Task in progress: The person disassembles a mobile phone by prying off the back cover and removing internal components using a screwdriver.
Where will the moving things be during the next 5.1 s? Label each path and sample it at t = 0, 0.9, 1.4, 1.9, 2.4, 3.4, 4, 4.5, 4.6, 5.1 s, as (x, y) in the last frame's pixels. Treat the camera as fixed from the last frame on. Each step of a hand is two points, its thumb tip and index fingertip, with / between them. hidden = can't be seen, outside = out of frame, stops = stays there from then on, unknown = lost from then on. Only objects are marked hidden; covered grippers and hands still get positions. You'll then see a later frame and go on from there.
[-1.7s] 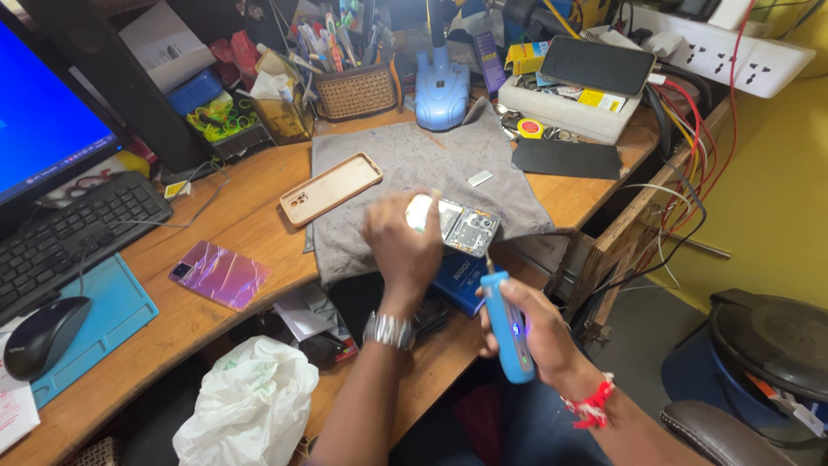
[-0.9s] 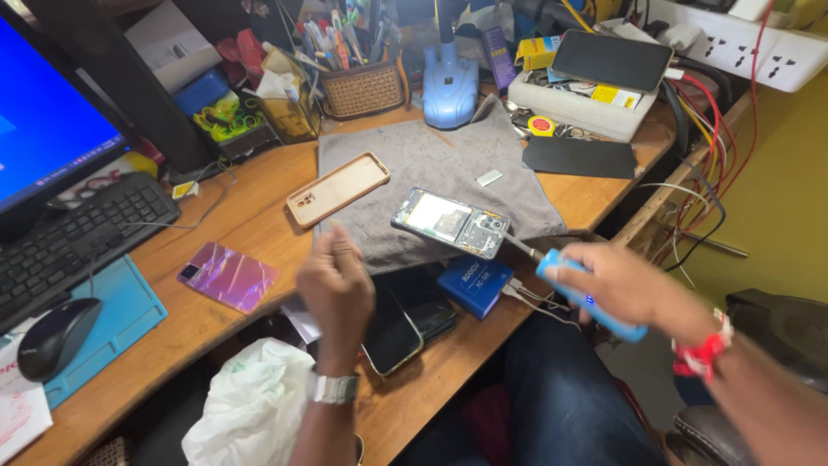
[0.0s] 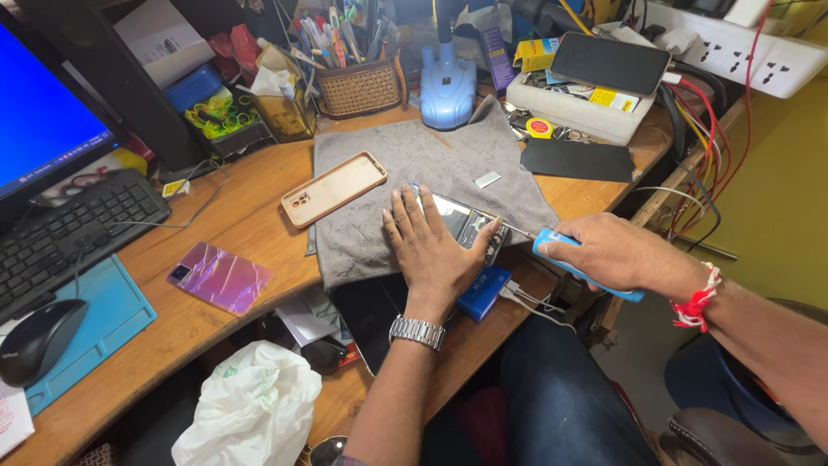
opened smartphone with exposed battery: (452, 221) (452, 219) (451, 219) (451, 219) (451, 219) (452, 220) (454, 227) (454, 186) (456, 206) (430, 181)
blue electric screwdriver tool: (586, 264) (583, 266) (580, 265) (577, 266) (575, 266) (570, 267) (519, 335) (515, 340) (505, 344) (511, 347)
left hand: (495, 224)/(415, 187) (495, 223)/(416, 187) (494, 222)/(416, 188) (492, 222)/(415, 188) (490, 222)/(415, 189) (485, 220)/(415, 190) (436, 258)/(445, 181) (466, 211)/(426, 205) (457, 199)/(436, 211) (399, 159)/(438, 155)
right hand: (536, 242)/(561, 259) (533, 242)/(558, 261) (531, 243)/(555, 259) (528, 244)/(561, 264) (527, 243)/(561, 265) (530, 243)/(554, 266) (534, 292)/(499, 300) (519, 297)/(487, 307) (505, 301)/(478, 314) (505, 305)/(480, 319)

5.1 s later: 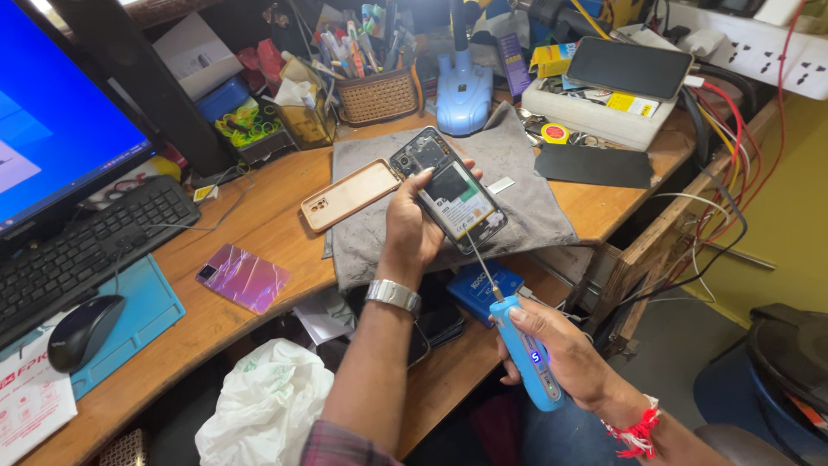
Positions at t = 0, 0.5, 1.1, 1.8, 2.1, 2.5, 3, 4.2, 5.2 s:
opened smartphone with exposed battery: (448, 189) (425, 207) stops
blue electric screwdriver tool: (525, 352) (525, 351) (520, 352) (515, 349) (515, 349) (513, 348) (509, 345) (500, 338) (489, 323)
left hand: (418, 169)/(456, 164) (356, 185)/(421, 164) (357, 185)/(424, 168) (355, 188)/(424, 169) (354, 191)/(423, 170) stops
right hand: (519, 310)/(496, 324) (506, 323)/(505, 342) (500, 319)/(502, 344) (493, 313)/(496, 340) (490, 312)/(496, 340) (488, 311)/(496, 341) (483, 309)/(490, 338) (473, 301)/(482, 333) (462, 288)/(470, 316)

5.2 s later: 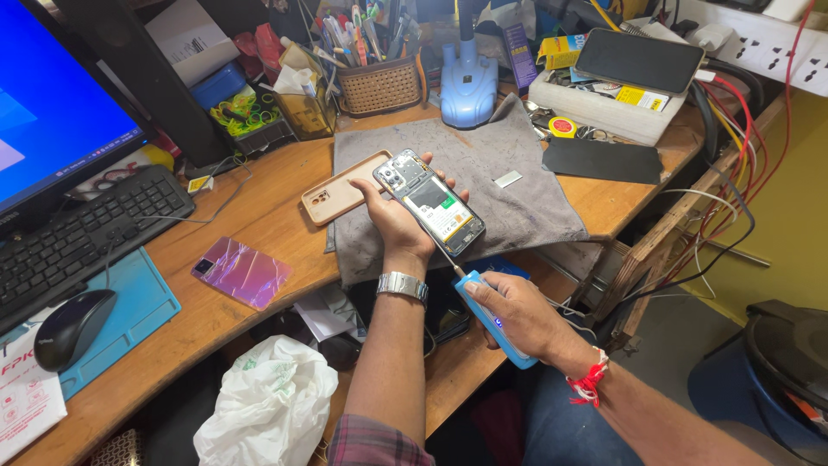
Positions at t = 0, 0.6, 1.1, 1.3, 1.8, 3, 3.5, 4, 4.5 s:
blue electric screwdriver tool: (494, 317) (487, 310) (479, 305) (477, 303) (474, 300) (535, 332) (515, 380) (497, 412) (477, 226)
left hand: (348, 182)/(427, 155) (346, 183)/(425, 156) (346, 183)/(425, 155) (346, 182)/(424, 154) (344, 183)/(424, 154) (416, 185)/(400, 185) (448, 277)/(451, 286) (231, 268)/(267, 283) (432, 266)/(417, 273)
right hand: (467, 281)/(474, 309) (461, 273)/(469, 302) (455, 267)/(458, 295) (453, 265)/(454, 292) (449, 261)/(454, 290) (529, 292)/(514, 309) (500, 350)/(483, 363) (481, 409)/(478, 402) (447, 252)/(487, 204)

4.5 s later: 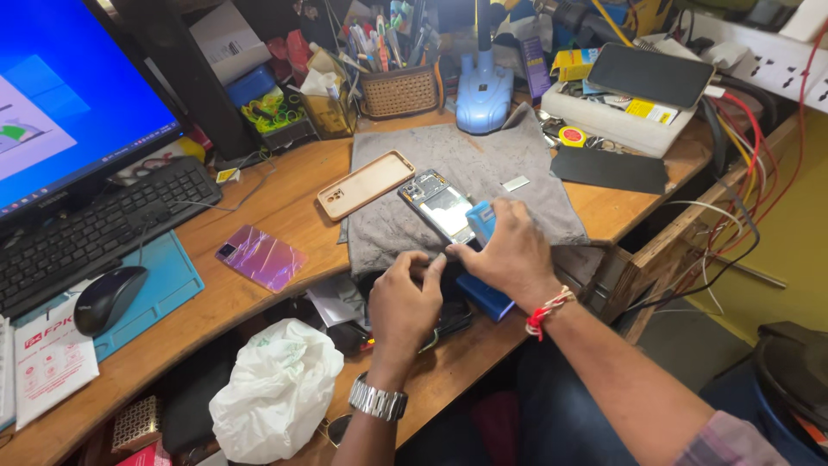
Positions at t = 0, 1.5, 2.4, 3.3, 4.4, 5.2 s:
opened smartphone with exposed battery: (442, 208) (435, 189) (432, 191) stops
blue electric screwdriver tool: (483, 224) (465, 305) (463, 304) (460, 299) (455, 293) (451, 291)
left hand: (438, 260)/(424, 266) (362, 178)/(443, 155) (360, 178)/(442, 156) (362, 178)/(443, 156) (361, 178)/(440, 156) (358, 178)/(437, 154)
right hand: (453, 248)/(492, 204) (452, 266)/(441, 289) (451, 265)/(442, 290) (447, 260)/(438, 284) (440, 254)/(434, 278) (436, 252)/(431, 276)

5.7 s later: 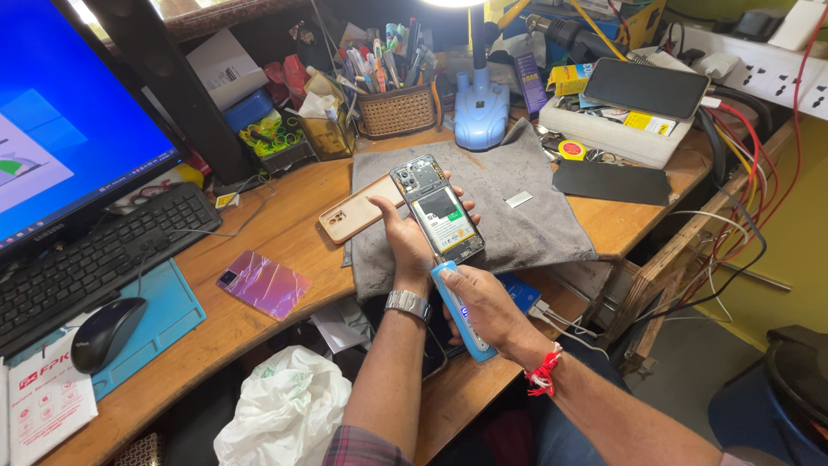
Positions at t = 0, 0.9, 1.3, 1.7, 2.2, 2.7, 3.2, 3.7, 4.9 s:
blue electric screwdriver tool: (462, 309) (470, 302) (473, 306) (475, 294) (475, 289) (473, 288) (472, 287) (472, 287) (512, 309)
left hand: (367, 201)/(444, 174) (371, 203)/(452, 179) (372, 201)/(454, 179) (373, 200)/(454, 179) (375, 199)/(455, 179) (375, 199)/(455, 179) (375, 199)/(454, 179) (374, 198)/(455, 178) (379, 178)/(401, 153)
right hand: (444, 270)/(440, 292) (456, 262)/(442, 281) (456, 265)/(449, 288) (456, 253)/(457, 286) (453, 247)/(455, 279) (450, 246)/(454, 280) (450, 247)/(453, 279) (451, 246)/(454, 279) (489, 275)/(489, 294)

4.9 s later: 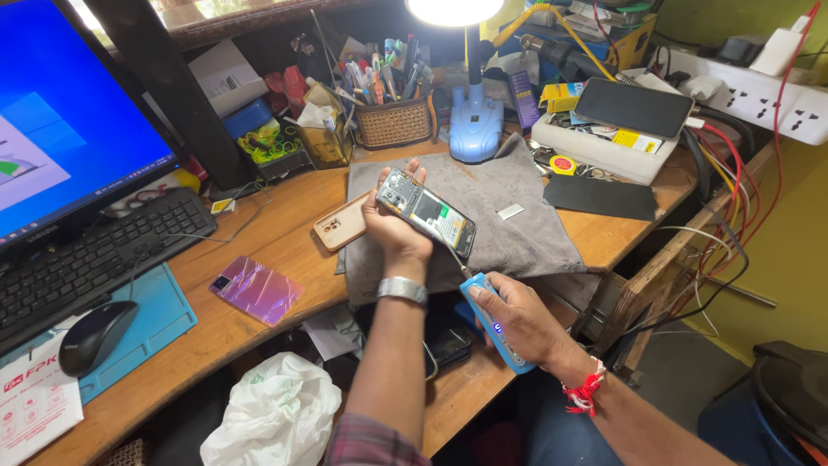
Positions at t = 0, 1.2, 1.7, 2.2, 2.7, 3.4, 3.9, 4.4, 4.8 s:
opened smartphone with exposed battery: (426, 212) (412, 230) stops
blue electric screwdriver tool: (497, 321) (449, 322) (454, 320) (454, 316) (451, 313) stops
left hand: (369, 190)/(391, 166) (303, 229)/(378, 192) stops
right hand: (474, 287)/(474, 306) (423, 299)/(438, 314) (428, 297)/(442, 312) (425, 296)/(443, 309) (421, 296)/(436, 305) (417, 296)/(437, 306) (415, 293)/(435, 304) stops

